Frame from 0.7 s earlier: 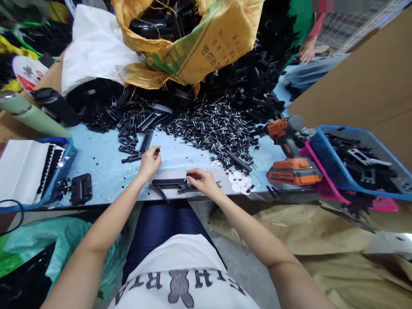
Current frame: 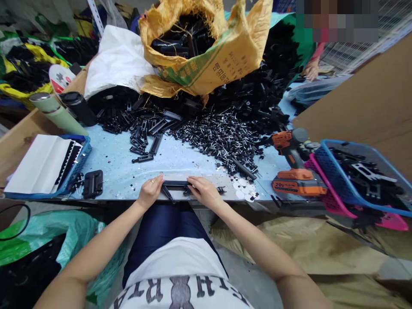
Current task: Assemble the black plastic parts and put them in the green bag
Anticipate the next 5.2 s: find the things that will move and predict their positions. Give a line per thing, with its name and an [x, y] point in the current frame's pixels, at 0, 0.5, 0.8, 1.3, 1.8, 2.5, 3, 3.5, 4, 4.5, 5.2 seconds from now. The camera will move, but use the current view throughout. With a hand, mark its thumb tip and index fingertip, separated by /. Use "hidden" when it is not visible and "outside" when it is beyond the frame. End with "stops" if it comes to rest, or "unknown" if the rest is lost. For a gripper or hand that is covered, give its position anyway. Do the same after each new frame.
black plastic channel bar: [174, 184] [178, 184] [181, 185] [182, 187] [186, 193] [206, 216] [175, 152] [174, 155] stops
black forked plastic base: [205, 191] [204, 191] [201, 189] [200, 193] [209, 190] [215, 223] [184, 151] hidden hidden hidden hidden
black plastic channel bar: hidden hidden hidden hidden hidden [178, 114] [171, 114] [167, 129] [178, 181] [190, 177] [192, 175]
short slotted black link: hidden hidden hidden hidden hidden hidden hidden [138, 148] [145, 145] [178, 173] [182, 173]
left hand: [161, 183]/[164, 176] [171, 190]/[173, 181] [186, 200]/[188, 184] [183, 181]/[174, 184] [185, 183]/[175, 189] [205, 230]/[212, 197] [183, 153]/[180, 143] [138, 142]/[133, 145] [153, 147]/[150, 141] [180, 178]/[182, 167] [181, 171]/[182, 170]
right hand: [191, 188]/[185, 181] [192, 195]/[189, 182] [196, 195]/[190, 183] [197, 196]/[206, 193] [191, 202]/[194, 188] [207, 188]/[192, 181] [180, 125]/[178, 126] [169, 139]/[170, 122] [183, 186]/[179, 176] [185, 178]/[181, 165] [188, 172]/[185, 161]

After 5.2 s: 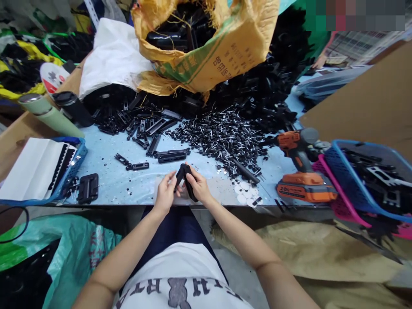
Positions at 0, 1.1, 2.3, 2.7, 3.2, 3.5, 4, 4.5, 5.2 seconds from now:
black plastic channel bar: [189, 181] [212, 186] [217, 186] [206, 183] [198, 183] [189, 187] [187, 185] [193, 182] [181, 188]
short slotted black link: [179, 178] [139, 186] [330, 151] hidden hidden hidden hidden hidden hidden
short slotted black link: hidden hidden hidden [124, 132] [165, 182] [176, 185] [178, 181] hidden hidden
left hand: [178, 176]/[180, 174] [142, 192]/[138, 196] [173, 178]/[173, 170] [131, 132]/[128, 132] [164, 184]/[163, 181] [178, 185]/[180, 174] [179, 184]/[182, 173] [184, 186]/[196, 182] [186, 190]/[192, 184]
right hand: [186, 176]/[182, 164] [205, 190]/[201, 178] [318, 152]/[318, 144] [204, 187]/[201, 177] [195, 174]/[192, 169] [188, 177]/[184, 170] [184, 189]/[180, 172] [259, 124]/[262, 121] [270, 118]/[271, 118]

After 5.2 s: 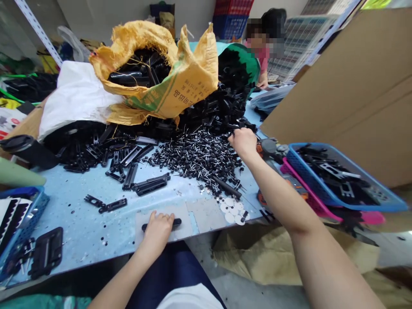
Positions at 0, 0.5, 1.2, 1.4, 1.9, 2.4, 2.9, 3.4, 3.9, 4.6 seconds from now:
black plastic channel bar: [162, 225] [159, 245] [157, 230] [157, 230] [168, 217] [168, 217] [168, 217] [168, 217] [170, 217] [175, 217]
black forked plastic base: [234, 134] [198, 214] [186, 233] [185, 231] [193, 222] [194, 221] [194, 221] [194, 221] [189, 224] [189, 219]
left hand: [169, 225]/[175, 215] [186, 227]/[190, 213] [183, 240]/[176, 221] [182, 236]/[174, 222] [172, 179]/[173, 174] [162, 185]/[161, 183] [145, 223]/[147, 218] [148, 225]/[152, 217] [162, 226]/[163, 215] [183, 230]/[178, 213]
right hand: [232, 136]/[233, 136] [199, 236]/[186, 207] [189, 236]/[193, 228] [188, 233]/[190, 225] [194, 219]/[194, 209] [187, 180]/[186, 179] [189, 187]/[188, 186] [184, 210]/[187, 212] [182, 212]/[184, 214] [187, 226]/[179, 212]

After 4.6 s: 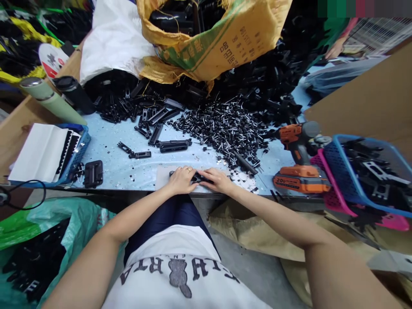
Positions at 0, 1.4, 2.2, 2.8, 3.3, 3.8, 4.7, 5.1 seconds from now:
black plastic channel bar: [191, 176] [183, 171] [174, 135] stops
black forked plastic base: [204, 179] [191, 173] hidden hidden hidden hidden hidden hidden
black plastic channel bar: [174, 104] [174, 104] [168, 103] [188, 168] [189, 168] [186, 167] [183, 172] [189, 169]
short slotted black link: hidden hidden [140, 129] [168, 167] [174, 168] [176, 162] [176, 181] [178, 184]
left hand: [197, 185]/[195, 173] [188, 182]/[183, 159] [143, 130]/[139, 132] [170, 169]/[175, 168] [173, 169]/[176, 162] [177, 167]/[178, 155] [172, 176]/[166, 166] [186, 174]/[193, 171]
right hand: [201, 183]/[196, 172] [181, 147]/[180, 142] [173, 117]/[171, 117] [194, 170]/[196, 158] [186, 171]/[183, 161] [185, 165]/[182, 151] [216, 110]/[212, 105] unknown

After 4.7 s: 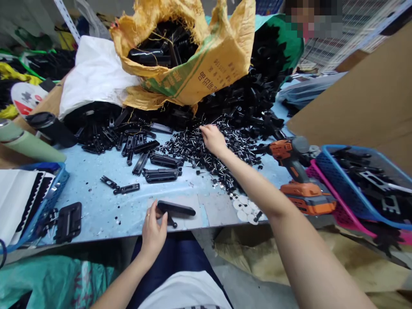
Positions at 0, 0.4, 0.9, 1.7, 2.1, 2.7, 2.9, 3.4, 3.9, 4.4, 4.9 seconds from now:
black plastic channel bar: [176, 209] [183, 203] [178, 213] [170, 216] [168, 217] [177, 214] [177, 214] [174, 215] [175, 215] [176, 213] [177, 211]
short slotted black link: [169, 220] [172, 224] [175, 229] hidden hidden [170, 225] [170, 225] [169, 225] [169, 225] hidden hidden
black forked plastic base: hidden hidden [226, 129] [197, 221] [195, 217] [202, 220] [202, 220] [202, 220] [202, 220] [200, 219] [197, 214]
left hand: [164, 213]/[157, 200] [180, 208]/[188, 202] [175, 212]/[182, 204] [193, 228]/[187, 207] [191, 224]/[186, 208] [171, 192]/[174, 189] [150, 211]/[155, 208] [156, 214]/[160, 210] [155, 218]/[163, 212] [190, 226]/[189, 207] [191, 228]/[187, 207]

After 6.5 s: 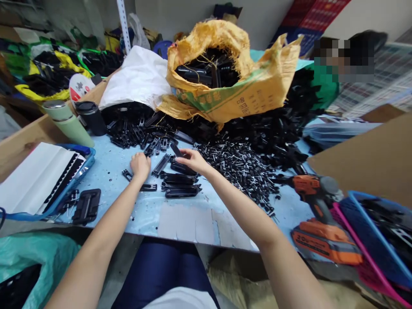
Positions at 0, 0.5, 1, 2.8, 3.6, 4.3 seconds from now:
black plastic channel bar: [178, 152] [220, 235] [226, 245] [200, 222] [199, 227] [193, 222]
short slotted black link: [147, 154] [160, 201] [208, 227] [182, 225] hidden hidden
black forked plastic base: hidden hidden hidden [260, 134] [241, 160] [215, 175]
left hand: [148, 158]/[146, 157] [167, 203]/[161, 204] [208, 235]/[205, 224] [182, 227]/[184, 213] [195, 227]/[199, 218] [189, 224]/[192, 215]
right hand: [176, 160]/[176, 153] [222, 240]/[221, 225] [222, 226]/[212, 207] [260, 131]/[257, 133] [259, 170]/[260, 171] [221, 181]/[223, 180]

